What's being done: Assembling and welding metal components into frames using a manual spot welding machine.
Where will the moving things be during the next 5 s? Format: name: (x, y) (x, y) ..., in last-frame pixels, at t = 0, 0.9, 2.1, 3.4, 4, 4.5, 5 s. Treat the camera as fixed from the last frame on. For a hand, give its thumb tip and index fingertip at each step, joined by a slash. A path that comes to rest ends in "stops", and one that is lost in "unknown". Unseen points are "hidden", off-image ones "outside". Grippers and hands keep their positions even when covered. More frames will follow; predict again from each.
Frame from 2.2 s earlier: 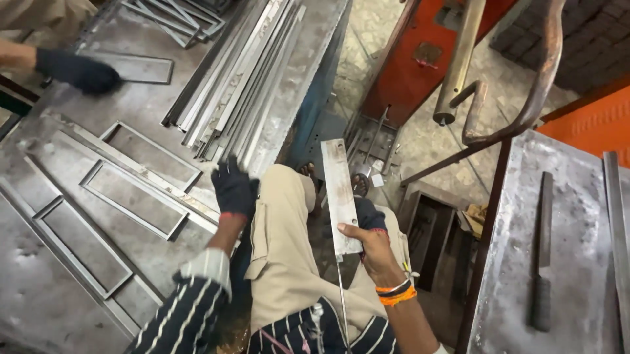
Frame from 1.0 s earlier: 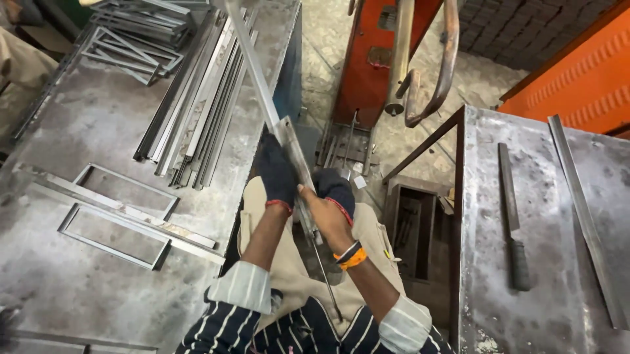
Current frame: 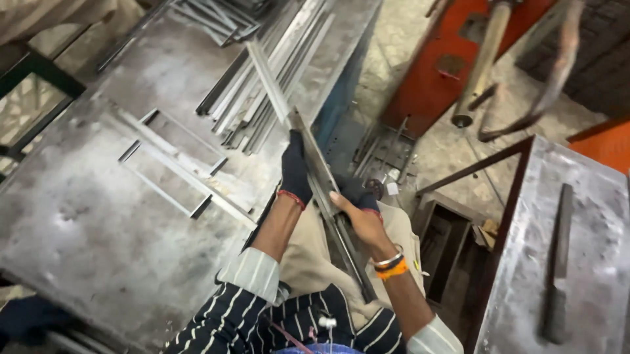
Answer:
flat metal jig plate with rod: (315, 160) (326, 172) (384, 168) (482, 196) (517, 143) (530, 119) (523, 117)
long metal angle strip: (307, 167) (324, 190) (375, 181) (476, 198) (508, 144) (508, 129) (506, 124)
metal rail with rectangular frame: (177, 149) (174, 152) (367, 155) (500, 165) (535, 107) (536, 82) (523, 73)
left hand: (295, 132)/(314, 143) (177, 158)/(181, 160) (350, 121)/(353, 86) (450, 171)/(455, 124) (477, 121)/(483, 109) (482, 89)/(485, 82) (482, 81)/(485, 77)
right hand: (329, 194)/(325, 186) (354, 205)/(344, 215) (387, 228)/(367, 229) (468, 239)/(430, 241) (500, 179)/(462, 196) (529, 146)/(497, 140) (515, 143)/(479, 145)

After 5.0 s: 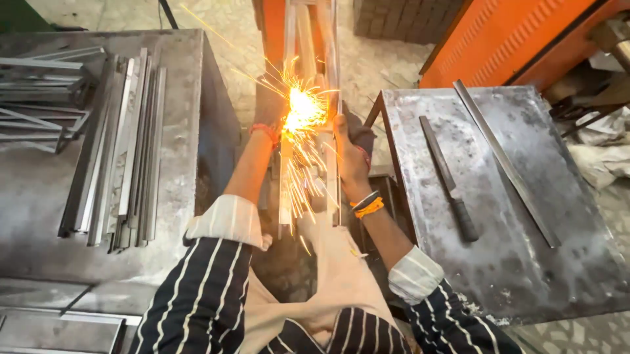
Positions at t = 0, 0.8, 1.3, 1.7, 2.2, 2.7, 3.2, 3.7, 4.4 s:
flat metal jig plate with rod: (338, 93) (331, 203) (324, 210) (322, 211) (323, 215) (322, 192) (215, 205) (224, 255) (224, 248)
long metal angle strip: (332, 103) (324, 201) (315, 202) (314, 207) (315, 208) (316, 186) (220, 207) (77, 306) outside
metal rail with rectangular frame: (295, 69) (287, 177) (281, 183) (280, 186) (280, 186) (281, 169) (167, 201) (23, 340) outside
left hand: (294, 77)/(295, 73) (283, 197)/(280, 166) (274, 203)/(274, 172) (273, 207)/(270, 174) (274, 207)/(272, 175) (277, 196)/(280, 187) (175, 213)/(172, 208) (38, 344)/(21, 352) outside
right hand: (342, 118)/(324, 130) (331, 259)/(323, 238) (315, 271)/(311, 242) (314, 278)/(304, 266) (313, 277)/(307, 250) (323, 261)/(314, 246) (230, 240)/(251, 237) (245, 277)/(259, 272) (244, 283)/(233, 256)

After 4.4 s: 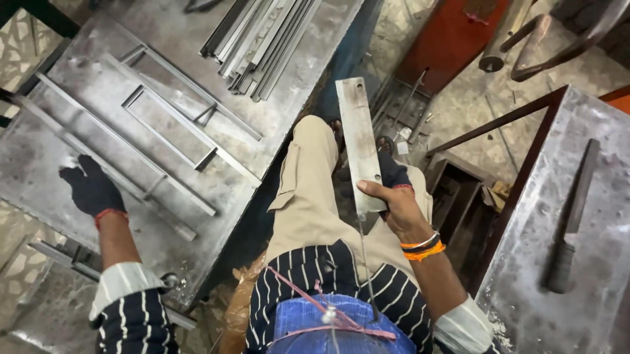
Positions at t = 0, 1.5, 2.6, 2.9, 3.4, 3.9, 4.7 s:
flat metal jig plate with rod: (360, 145) (401, 150) (356, 85) (337, 92) (347, 87) (372, 81) (376, 93)
long metal angle strip: hidden (300, 20) (300, 20) (300, 20) (300, 20) (300, 20) (317, 44)
left hand: (90, 162)/(68, 169) (310, 139)/(312, 128) (351, 58)/(357, 48) (330, 67)/(339, 65) (341, 67)/(347, 66) (281, 80)/(275, 70) (306, 74)/(312, 82)
right hand: (361, 185)/(360, 158) (401, 161)/(395, 156) (452, 189)/(459, 198) (451, 183)/(460, 194) (358, 111)/(358, 106) (368, 97)/(372, 94) (372, 113)/(368, 106)

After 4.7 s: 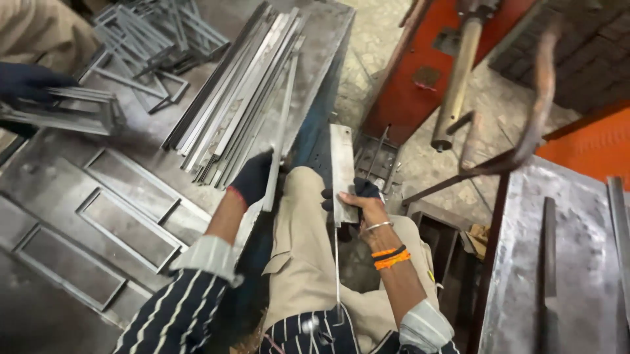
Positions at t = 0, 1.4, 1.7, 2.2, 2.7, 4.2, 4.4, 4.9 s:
flat metal jig plate with rod: (343, 174) (377, 119) (378, 139) (357, 144) (340, 162) (360, 158) (358, 160) (398, 169)
long metal angle strip: (282, 128) (372, 134) (364, 151) (348, 156) (336, 175) (356, 157) (353, 169) (389, 183)
metal rail with rectangular frame: (136, 183) (136, 183) (136, 183) (136, 183) (136, 183) (300, 129) (315, 142) (350, 154)
left hand: (274, 156)/(280, 162) (384, 127)/(385, 126) (358, 119)/(369, 134) (342, 122)/(353, 133) (185, 193)/(191, 184) (296, 55)/(283, 35) (308, 72)/(312, 59) (347, 88)/(347, 91)
right hand: (341, 194)/(337, 185) (375, 179)/(369, 162) (399, 184)/(383, 182) (372, 182)/(356, 185) (353, 192)/(330, 206) (373, 213)/(350, 219) (369, 222)/(359, 249) (405, 228)/(385, 234)

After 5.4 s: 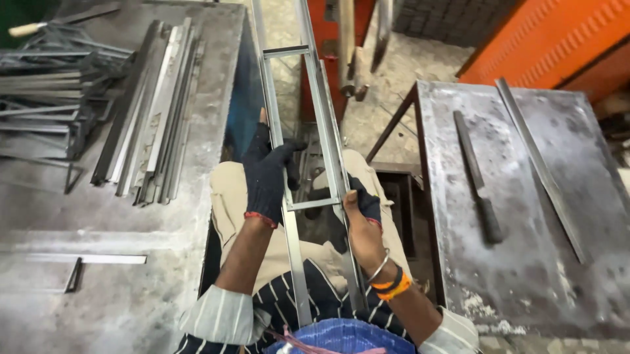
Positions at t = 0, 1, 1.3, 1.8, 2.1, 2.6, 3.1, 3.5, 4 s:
flat metal jig plate with rod: (335, 128) (377, 121) (374, 120) (376, 131) (377, 148) (375, 89) (377, 92) (375, 51) (382, 62)
long metal angle strip: (330, 148) (367, 131) (365, 130) (368, 140) (370, 155) (366, 99) (368, 102) (365, 66) (373, 72)
metal rail with rectangular frame: (290, 133) (335, 116) (333, 111) (336, 112) (340, 125) (339, 62) (342, 65) (338, 25) (342, 30)
left hand: (288, 145)/(268, 110) (336, 121)/(319, 80) (334, 122)/(316, 79) (331, 128)/(314, 83) (337, 139)/(321, 99) (336, 77)/(340, 64) (340, 79)/(338, 74) (338, 38)/(337, 36) (348, 41)/(342, 37)
right hand: (352, 193)/(337, 195) (386, 171)/(363, 193) (382, 172)/(362, 191) (378, 183)/(361, 203) (376, 203)/(356, 214) (377, 122)/(347, 148) (375, 124)/(366, 145) (376, 78)/(369, 99) (384, 98)/(375, 125)

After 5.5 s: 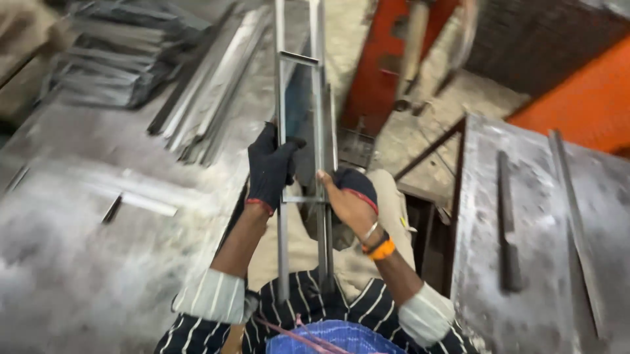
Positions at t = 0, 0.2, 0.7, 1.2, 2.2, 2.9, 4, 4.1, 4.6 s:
flat metal jig plate with rod: (332, 133) (255, 156) (234, 208) (258, 175) (317, 167) (308, 129) (242, 150) (243, 151) (272, 156)
long metal angle strip: (321, 138) (251, 162) (113, 226) (49, 260) hidden hidden hidden hidden hidden
metal rail with rectangular frame: (292, 133) (218, 161) (85, 249) (35, 289) hidden hidden hidden hidden hidden
long metal angle strip: hidden hidden hidden hidden (233, 156) (290, 87) (238, 167) (240, 167) (276, 174)
left hand: (296, 142)/(296, 128) (225, 165)/(223, 160) (93, 245)/(83, 242) (38, 278)/outside (218, 204)/(216, 200) (295, 133)/(298, 132) (214, 131)/(241, 138) (215, 131)/(240, 141) (139, 198)/(109, 203)
right hand: (327, 179)/(338, 208) (271, 192)/(287, 194) (253, 223)/(263, 213) (267, 188)/(264, 190) (319, 188)/(316, 183) (309, 151)/(312, 170) (277, 184)/(266, 194) (279, 184)/(265, 193) (300, 178)/(290, 193)

